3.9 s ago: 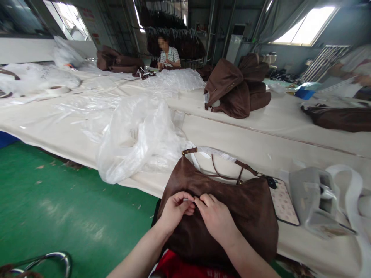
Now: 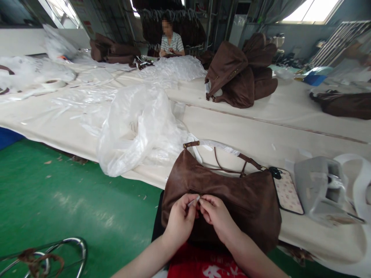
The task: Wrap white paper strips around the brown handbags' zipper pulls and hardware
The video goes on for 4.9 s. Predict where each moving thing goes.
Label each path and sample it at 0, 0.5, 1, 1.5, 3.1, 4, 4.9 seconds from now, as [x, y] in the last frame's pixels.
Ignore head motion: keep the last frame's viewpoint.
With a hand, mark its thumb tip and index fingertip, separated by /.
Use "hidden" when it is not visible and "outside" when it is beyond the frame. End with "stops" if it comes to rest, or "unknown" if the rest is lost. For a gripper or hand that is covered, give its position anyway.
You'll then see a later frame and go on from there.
brown leather handbag: [223, 202] [223, 201] [224, 202] [225, 203] [221, 157] [219, 198] [219, 178]
small white paper zipper wrap: [195, 200] [193, 200] [199, 205] [206, 198] [279, 168] [279, 168] [242, 207]
left hand: [196, 202]/[200, 200] [194, 201]/[196, 201] [192, 208]/[198, 199] [191, 189]/[194, 188] unknown
right hand: [199, 200]/[202, 209] [199, 198]/[203, 211] [200, 198]/[200, 208] [212, 202]/[210, 209] [287, 208]/[248, 181] [275, 202]/[278, 187] [228, 199]/[235, 207]

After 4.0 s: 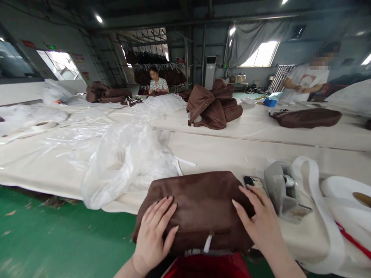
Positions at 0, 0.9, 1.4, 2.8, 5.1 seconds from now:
brown leather handbag: [194, 210] [197, 193] [197, 195] [193, 192] [199, 189]
small white paper zipper wrap: [208, 243] [206, 212] [218, 214] hidden hidden
left hand: [174, 227]/[178, 207] [187, 192]/[194, 174] [216, 211]/[214, 207] [216, 204]/[218, 202] [233, 206]/[238, 186]
right hand: [238, 204]/[239, 191] [207, 213]/[214, 219] [225, 220]/[221, 216] [231, 209]/[229, 213] [238, 190]/[226, 185]

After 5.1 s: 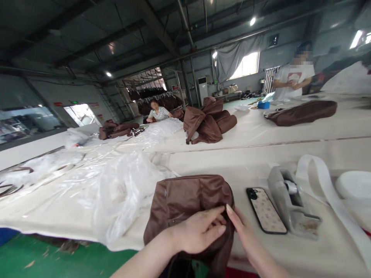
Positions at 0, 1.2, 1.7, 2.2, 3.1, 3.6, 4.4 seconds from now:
brown leather handbag: [190, 212] [207, 203] [207, 202] [207, 201] [198, 210] stops
long white paper strip: hidden hidden hidden hidden [208, 225] [191, 228] [163, 270]
left hand: [221, 229]/[226, 204] [173, 200]/[169, 191] [117, 211]/[121, 201] [108, 220]/[110, 222] [196, 265]/[198, 244] [187, 223]/[188, 233] [178, 243]/[173, 249]
right hand: [230, 208]/[221, 204] [229, 212]/[227, 196] unknown

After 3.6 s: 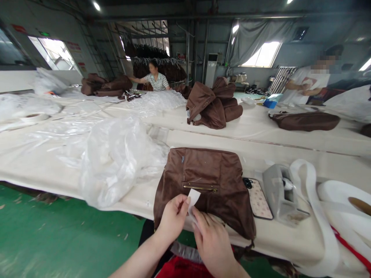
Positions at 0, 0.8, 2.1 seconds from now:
long white paper strip: [192, 204] [162, 235] [188, 220]
left hand: [192, 199]/[189, 208] [179, 215]/[172, 219] [191, 224]/[187, 230]
right hand: [199, 226]/[192, 211] [198, 221]/[193, 231] [197, 212]/[198, 210]

